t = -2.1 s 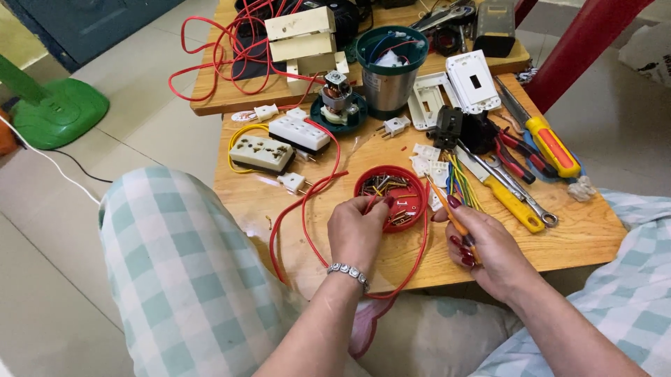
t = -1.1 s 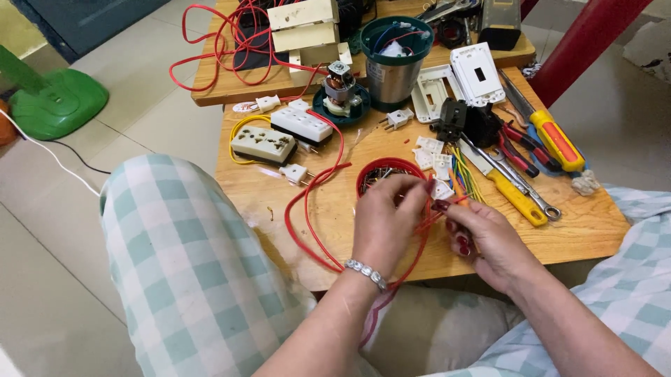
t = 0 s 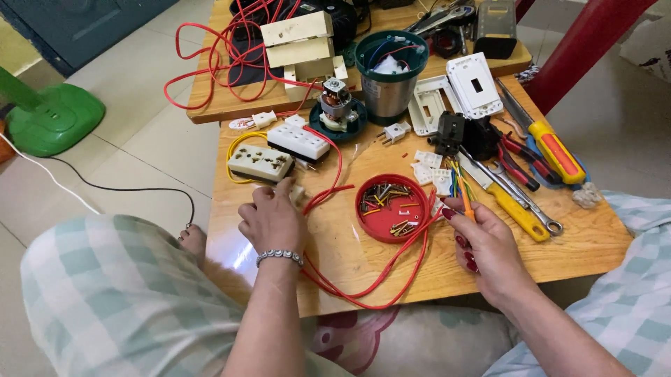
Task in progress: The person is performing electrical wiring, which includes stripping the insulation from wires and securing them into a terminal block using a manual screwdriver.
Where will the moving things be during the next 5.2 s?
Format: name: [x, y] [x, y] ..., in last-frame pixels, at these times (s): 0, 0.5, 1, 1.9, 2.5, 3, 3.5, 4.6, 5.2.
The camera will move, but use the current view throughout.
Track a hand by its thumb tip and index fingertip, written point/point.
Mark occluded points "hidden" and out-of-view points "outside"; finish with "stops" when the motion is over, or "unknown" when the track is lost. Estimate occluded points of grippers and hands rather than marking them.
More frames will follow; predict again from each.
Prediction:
orange screwdriver: [468, 207] [467, 210] [467, 213] [463, 214] [468, 217] [425, 199] [413, 228] [436, 208] [414, 223]
red two-core cable: [372, 304] [402, 300] [402, 304] [395, 300] [399, 307] [384, 303] [390, 312] stops
white plug shell with screw hole: [296, 121] [296, 121] [296, 121] [296, 121] [324, 134] [369, 172] [352, 175] [388, 190] [381, 193]
beige power strip with yellow cord: [260, 162] [268, 178] [264, 181] stops
white plug on yellow cord: [297, 194] [332, 196] hidden hidden hidden [314, 219] stops
left hand: [291, 203]/[294, 181] [324, 207]/[327, 190] [327, 196]/[325, 182] [360, 170]/[355, 168] [359, 183]/[361, 169] [374, 243]/[388, 235] [369, 182]/[368, 182] [383, 204]/[367, 167] [367, 193]/[376, 199]
right hand: [449, 217]/[444, 203] [446, 217]/[445, 206] [448, 222]/[443, 209] [445, 224]/[439, 212] [448, 219]/[443, 220] [402, 200]/[403, 204] [388, 241]/[385, 226] [444, 222]/[433, 201] [429, 234]/[417, 216]

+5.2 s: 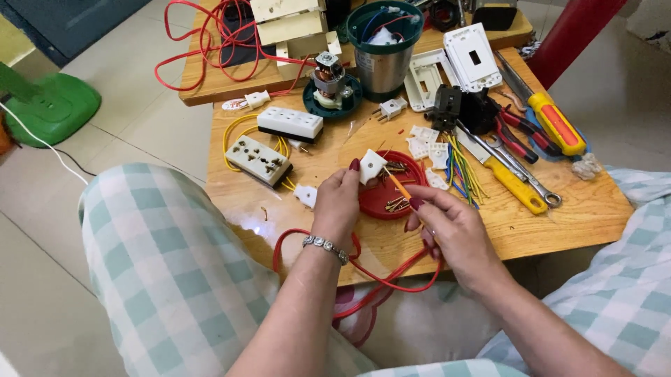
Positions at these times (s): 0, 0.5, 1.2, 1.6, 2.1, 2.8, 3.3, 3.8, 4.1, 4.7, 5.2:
orange screwdriver: [406, 196] [408, 200] [417, 202] [416, 206] [408, 203] [420, 207] [422, 204] [420, 204] [425, 204] stops
white plug shell with screw hole: [371, 165] [379, 167] [381, 167] [384, 169] [383, 172] stops
left hand: [359, 168]/[368, 174] [367, 173]/[372, 173] [380, 180]/[374, 168] [379, 180]/[377, 167] [375, 186]/[373, 173] [374, 188]/[372, 175] [377, 183]/[373, 173] [378, 187]/[374, 174] [381, 186]/[376, 175] [383, 188]/[380, 178] [384, 182]/[379, 177]
right hand: [421, 206]/[409, 189] [417, 205]/[405, 189] [425, 207]/[409, 192] [417, 202]/[407, 201] [412, 210]/[403, 196] [423, 226]/[411, 198] [420, 221]/[413, 197] [437, 213]/[421, 227] [427, 220]/[418, 198] [436, 214]/[426, 211] [436, 213]/[427, 204]

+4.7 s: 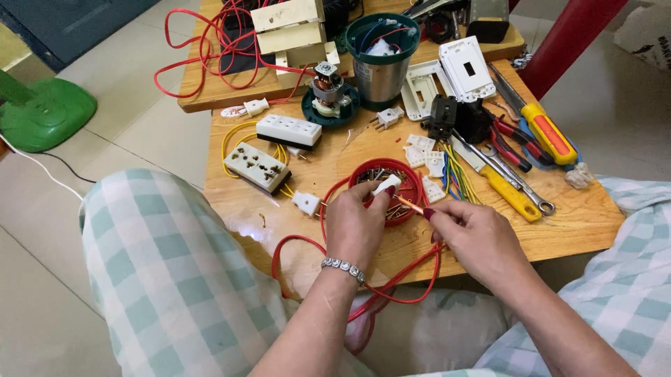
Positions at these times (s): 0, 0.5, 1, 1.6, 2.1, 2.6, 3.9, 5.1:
orange screwdriver: [425, 212] [425, 209] [428, 210] [428, 208] [432, 208] [435, 208] [433, 200] [436, 208]
left hand: [384, 198]/[381, 187] [385, 192]/[380, 186] [387, 194]/[380, 188] [388, 192]/[383, 186] [390, 193]/[384, 185] [386, 193]/[382, 185] [385, 191]/[381, 185] [384, 201]/[385, 199]
right hand: [437, 224]/[426, 221] [436, 223]/[427, 213] [434, 226]/[429, 211] [444, 218]/[433, 218] [445, 222]/[436, 209] [445, 221]/[433, 202] [448, 214]/[437, 200] [447, 223]/[438, 208]

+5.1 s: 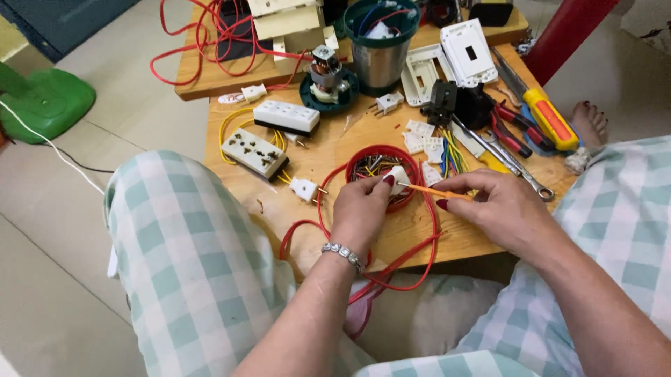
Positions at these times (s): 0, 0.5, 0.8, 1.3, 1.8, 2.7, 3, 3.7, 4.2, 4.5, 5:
orange screwdriver: [438, 193] [438, 185] [429, 189] [446, 168] [448, 172] [440, 169] [446, 168] [438, 165] [443, 167] [445, 164] [446, 160]
white plug shell with screw hole: [396, 179] [398, 179] [384, 168] [394, 168] [408, 179] [412, 177] [417, 177] [409, 184] [418, 188] [417, 181] [396, 168]
left hand: [386, 185]/[388, 184] [386, 184]/[385, 183] [376, 174]/[374, 172] [393, 183]/[383, 157] [408, 199]/[404, 167] [410, 195]/[404, 169] [412, 194]/[410, 168] [414, 199]/[404, 174] [421, 202]/[413, 177] [425, 192]/[413, 173] [405, 180]/[389, 154]
right hand: [449, 208]/[441, 193] [450, 196]/[440, 185] [445, 198]/[435, 194] [438, 176]/[431, 185] [425, 176]/[430, 189] [431, 163]/[424, 179] [432, 159]/[427, 177] [424, 171]/[422, 177] [430, 165]/[430, 185] [431, 163]/[430, 184] [426, 161]/[429, 179]

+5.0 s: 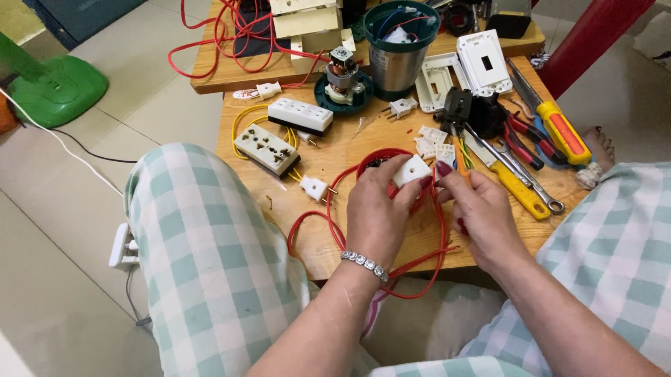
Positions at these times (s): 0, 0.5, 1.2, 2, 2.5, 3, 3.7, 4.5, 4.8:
orange screwdriver: [461, 167] [455, 175] [524, 162] [471, 170] [455, 175] [458, 181] [417, 181] [450, 158] [457, 154]
red two-core cable: [392, 281] [394, 279] [383, 283] stops
white plug shell with screw hole: [412, 172] [420, 179] [487, 162] [453, 160] [463, 161] stops
white plug shell half: hidden hidden [401, 164] [400, 164] [421, 185] [401, 192] [400, 185] [463, 152] [463, 152]
left hand: [421, 184]/[405, 158] [422, 197]/[420, 164] [396, 175]/[386, 170] [392, 175]/[390, 172] [419, 200]/[412, 173] [387, 182]/[392, 166] [374, 162]/[369, 156] [400, 168]/[396, 153] [418, 179]/[416, 167]
right hand: [442, 167]/[443, 185] [436, 183]/[437, 193] [505, 165]/[499, 172] [456, 180]/[453, 181] [435, 181]/[433, 181] [435, 190]/[434, 188] [415, 199]/[411, 186] [430, 160]/[425, 162] [432, 157]/[432, 160]

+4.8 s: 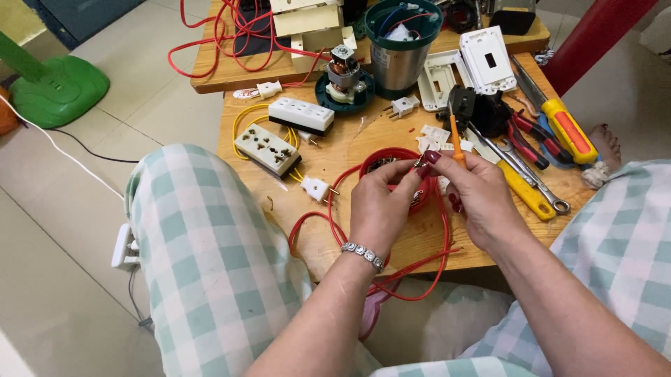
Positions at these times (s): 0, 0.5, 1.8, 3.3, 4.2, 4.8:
orange screwdriver: [458, 153] [457, 154] [440, 207] [427, 193] [421, 186] [431, 209]
left hand: [419, 179]/[417, 166] [409, 172]/[413, 178] [399, 174]/[396, 155] [390, 181]/[393, 159] [391, 185]/[400, 164] [391, 187]/[399, 167]
right hand: [433, 156]/[433, 159] [436, 162]/[432, 160] [428, 190]/[415, 164] [426, 194]/[410, 166] [428, 191]/[408, 172] [423, 190]/[403, 173]

